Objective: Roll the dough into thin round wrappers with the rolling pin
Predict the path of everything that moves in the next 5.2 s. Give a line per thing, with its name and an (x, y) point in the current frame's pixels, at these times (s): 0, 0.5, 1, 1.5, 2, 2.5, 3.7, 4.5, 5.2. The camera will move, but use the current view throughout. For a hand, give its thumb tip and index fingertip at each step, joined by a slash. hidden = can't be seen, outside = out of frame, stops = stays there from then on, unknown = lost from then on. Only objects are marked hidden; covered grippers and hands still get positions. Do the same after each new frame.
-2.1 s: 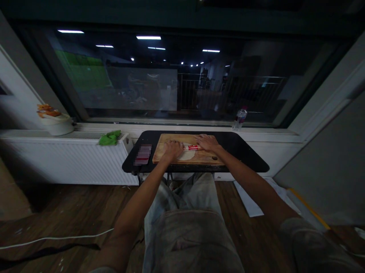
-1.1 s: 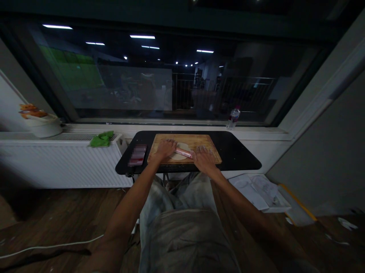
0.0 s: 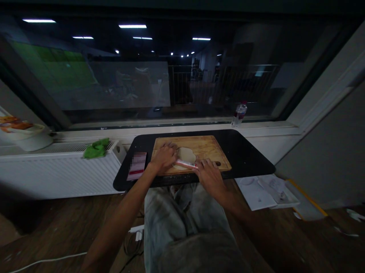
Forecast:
rolling pin with red and white label: (185, 164) (183, 165) (185, 164) (188, 159) (186, 159) (183, 162) (188, 156) (187, 160) (186, 153)
left hand: (176, 152)/(179, 150) (179, 151)/(182, 143) (184, 148)/(186, 140) (189, 139)/(191, 131) (187, 138)/(187, 134) (179, 150)/(183, 145) (189, 140)/(188, 135) (186, 149)/(185, 141) (191, 135)/(190, 129)
right hand: (193, 167)/(194, 162) (194, 161)/(197, 154) (197, 162)/(198, 151) (201, 154)/(203, 144) (201, 152)/(203, 145) (192, 167)/(188, 160) (193, 148)/(194, 143) (192, 153)/(195, 145) (193, 141)/(194, 138)

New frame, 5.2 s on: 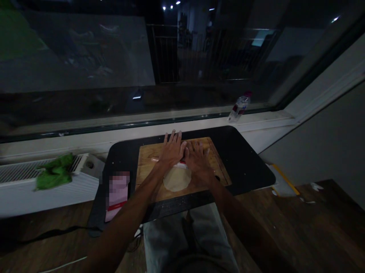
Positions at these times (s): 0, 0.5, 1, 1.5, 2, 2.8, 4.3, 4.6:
rolling pin with red and white label: (179, 165) (179, 174) (182, 173) (186, 169) (182, 171) (187, 170) (185, 168) (187, 162)
left hand: (185, 143)/(182, 132) (180, 151)/(179, 141) (186, 146)/(187, 138) (198, 141)/(197, 133) (189, 146)/(187, 137) (195, 139)/(192, 129) (183, 149)/(180, 140) (181, 152)/(174, 145)
right hand: (187, 150)/(188, 142) (181, 171)/(190, 159) (183, 174)/(192, 163) (190, 169)/(196, 159) (183, 173)/(191, 163) (182, 171)/(194, 158) (188, 163)/(193, 150) (188, 150)/(186, 139)

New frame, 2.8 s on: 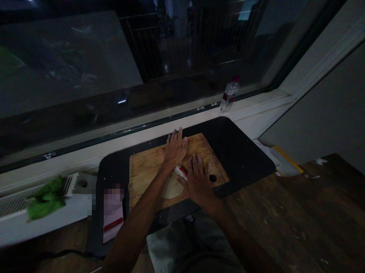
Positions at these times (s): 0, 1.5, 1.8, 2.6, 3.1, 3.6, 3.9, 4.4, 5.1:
rolling pin with red and white label: (181, 173) (179, 171) (180, 163) (180, 174) (180, 173) (175, 170) (175, 176) (169, 177) (174, 169)
left hand: (185, 138)/(181, 127) (174, 152)/(171, 142) (172, 155)/(165, 147) (172, 149)/(172, 141) (179, 143)/(179, 134) (185, 140)/(184, 133) (189, 141)/(190, 134) (199, 143)/(198, 133) (155, 125)/(156, 116)
right hand: (176, 175)/(188, 158) (181, 166)/(185, 151) (179, 152)/(177, 140) (186, 175)/(192, 160) (183, 178)/(189, 163) (166, 195)/(170, 175) (153, 211)/(152, 191) unknown

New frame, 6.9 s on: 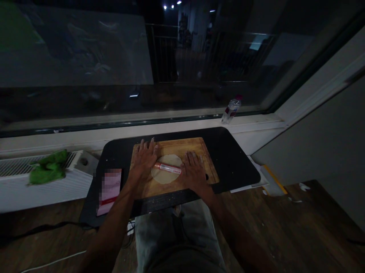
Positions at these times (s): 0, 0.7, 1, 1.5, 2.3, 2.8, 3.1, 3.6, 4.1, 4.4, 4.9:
rolling pin with red and white label: (169, 168) (168, 162) (168, 163) (171, 163) (174, 171) (170, 169) (167, 165) (164, 156) (167, 162) (166, 164) (164, 158)
left hand: (155, 148)/(153, 140) (153, 168)/(145, 158) (152, 171)/(141, 160) (153, 167)/(144, 153) (158, 175)/(152, 160) (153, 175)/(149, 165) (148, 167)/(142, 157) (148, 146)/(145, 139) (150, 155)/(148, 148) (148, 160)/(147, 152) (149, 149)/(148, 147)
right hand: (183, 165)/(183, 152) (167, 147)/(160, 140) (166, 148)/(159, 142) (176, 151)/(169, 142) (189, 168)/(185, 156) (181, 160)/(179, 149) (175, 153)/(172, 143) (170, 143)/(172, 137) (173, 152)/(175, 145) (174, 157)/(176, 147) (170, 145)/(171, 138)

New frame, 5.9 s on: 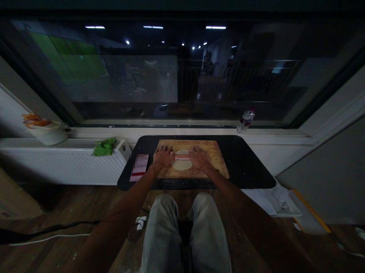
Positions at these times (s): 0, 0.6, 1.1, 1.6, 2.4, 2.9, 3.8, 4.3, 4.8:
left hand: (172, 152)/(171, 147) (171, 153)/(171, 148) (173, 144)/(172, 144) (174, 142)/(173, 140) (177, 142)/(175, 139) (175, 143)/(173, 143) (192, 167)/(187, 148) (187, 170)/(189, 149) (177, 152)/(177, 146)
right hand: (189, 151)/(191, 149) (191, 154)/(189, 149) (187, 145)/(187, 140) (188, 146)/(189, 140) (185, 154)/(188, 147) (188, 145)/(188, 141) (193, 158)/(187, 152) (194, 159)/(187, 155) (190, 157)/(186, 157)

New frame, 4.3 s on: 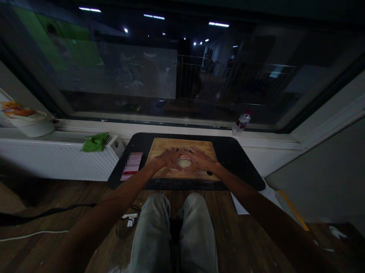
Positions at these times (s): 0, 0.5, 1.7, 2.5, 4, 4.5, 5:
left hand: (181, 170)/(184, 148) (171, 151)/(172, 145) (169, 162)/(163, 153) (164, 155)/(158, 145) (170, 145)/(167, 139) (167, 154)/(163, 145) (170, 162)/(166, 154)
right hand: (189, 159)/(182, 154) (184, 157)/(181, 156) (179, 147)/(180, 138) (182, 150)/(179, 141) (185, 156)/(187, 149) (183, 151)/(183, 142) (182, 150)/(184, 141)

